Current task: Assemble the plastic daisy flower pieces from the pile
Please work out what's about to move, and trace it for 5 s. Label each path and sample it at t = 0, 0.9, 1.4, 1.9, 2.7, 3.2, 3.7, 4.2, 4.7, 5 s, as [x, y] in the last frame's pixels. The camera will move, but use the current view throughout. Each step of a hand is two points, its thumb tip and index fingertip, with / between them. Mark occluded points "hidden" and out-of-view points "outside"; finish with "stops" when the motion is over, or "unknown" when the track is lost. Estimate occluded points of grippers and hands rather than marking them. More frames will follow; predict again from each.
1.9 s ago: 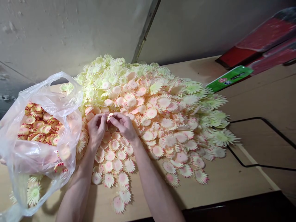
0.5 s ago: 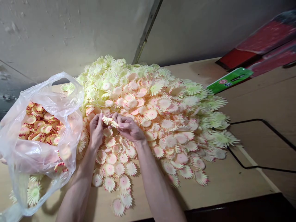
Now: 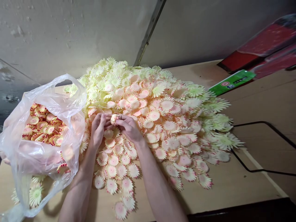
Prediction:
stack of pink-tipped daisy petals: [114, 119] [115, 123] [107, 113] [108, 112] [109, 115] [104, 114] [106, 113] [107, 114] [110, 116] [111, 116]
left hand: [105, 115]/[108, 117] [103, 112]/[102, 118] [106, 114]/[101, 112] [107, 115]/[102, 111] [112, 117]/[112, 121] [106, 116]/[107, 119] [107, 116]/[110, 115] [109, 116]/[112, 116] [116, 120]/[116, 120] [116, 120]/[115, 124]
right hand: [114, 120]/[114, 123] [115, 125]/[116, 129] [114, 118]/[115, 118] [115, 116]/[116, 114] [118, 113]/[114, 115] [140, 107]/[127, 113] [114, 117]/[116, 114] [117, 114]/[117, 124] [120, 113]/[121, 125] [120, 112]/[121, 125]

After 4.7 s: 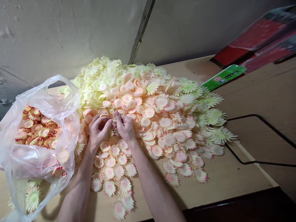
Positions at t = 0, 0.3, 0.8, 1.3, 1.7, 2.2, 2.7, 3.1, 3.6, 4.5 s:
left hand: [112, 120]/[112, 120] [112, 120]/[111, 124] [108, 118]/[108, 122] [106, 117]/[107, 121] [101, 117]/[104, 113] [106, 117]/[101, 113] [107, 120]/[106, 117] [105, 119]/[101, 123] [103, 120]/[103, 118] [105, 118]/[105, 116]
right hand: [115, 113]/[117, 125] [115, 112]/[117, 125] [118, 112]/[114, 109] [110, 117]/[110, 114] [112, 115]/[113, 117] [107, 119]/[108, 119] [106, 124]/[107, 120] [106, 124]/[104, 120] [106, 123]/[105, 123] [107, 121]/[109, 118]

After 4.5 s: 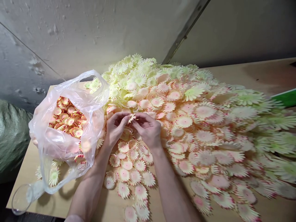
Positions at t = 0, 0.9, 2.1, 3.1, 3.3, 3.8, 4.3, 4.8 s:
left hand: [130, 117]/[129, 115] [132, 117]/[128, 114] [128, 116]/[123, 115] [125, 115]/[124, 118] [117, 111]/[116, 115] [133, 118]/[130, 116] [130, 116]/[128, 114] [130, 117]/[127, 117]
right hand: [131, 120]/[132, 117] [129, 122]/[134, 112] [131, 120]/[133, 113] [131, 118]/[139, 120] [137, 119]/[147, 120] [137, 118]/[136, 114] [134, 119]/[133, 115] [131, 119]/[137, 115]

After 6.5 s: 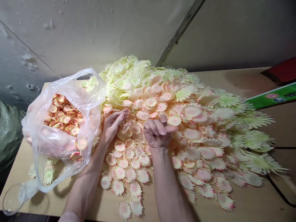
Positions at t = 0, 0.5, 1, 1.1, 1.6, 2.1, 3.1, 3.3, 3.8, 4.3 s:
stack of red-tipped daisy petals: [76, 155] [72, 162] [120, 123] [136, 116] [128, 116] [129, 124] [129, 116] [128, 116] stops
translucent plastic bag of petals: [63, 125] [63, 125] [62, 135] [62, 126] stops
left hand: [125, 116]/[128, 116] [127, 118]/[131, 118] [124, 117]/[127, 119] [123, 116]/[129, 119] [128, 116]/[126, 118] [129, 119]/[122, 125] [129, 117]/[127, 115] [126, 115]/[126, 115] [125, 114]/[125, 118] [129, 116]/[126, 116]
right hand: [171, 126]/[160, 125] [75, 164]/[69, 162] [122, 124]/[119, 118] [135, 117]/[135, 113] [133, 117]/[136, 113] [135, 123]/[136, 117] [134, 116]/[135, 114] [132, 117]/[134, 113] stops

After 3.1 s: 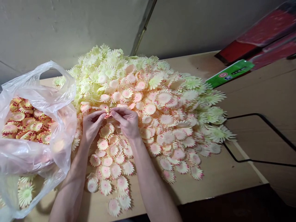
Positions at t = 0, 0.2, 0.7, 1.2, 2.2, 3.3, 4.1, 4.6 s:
left hand: [107, 114]/[106, 112] [104, 112]/[105, 112] [102, 111]/[104, 115] [105, 113]/[105, 113] [104, 113]/[102, 117] [101, 109]/[100, 113] [100, 110]/[99, 114] [109, 114]/[103, 114]
right hand: [111, 113]/[112, 110] [110, 113]/[111, 109] [107, 116]/[110, 110] [108, 114]/[111, 110] [110, 114]/[118, 114] [105, 117]/[112, 110] [115, 107]/[112, 108] [107, 112]/[106, 109]

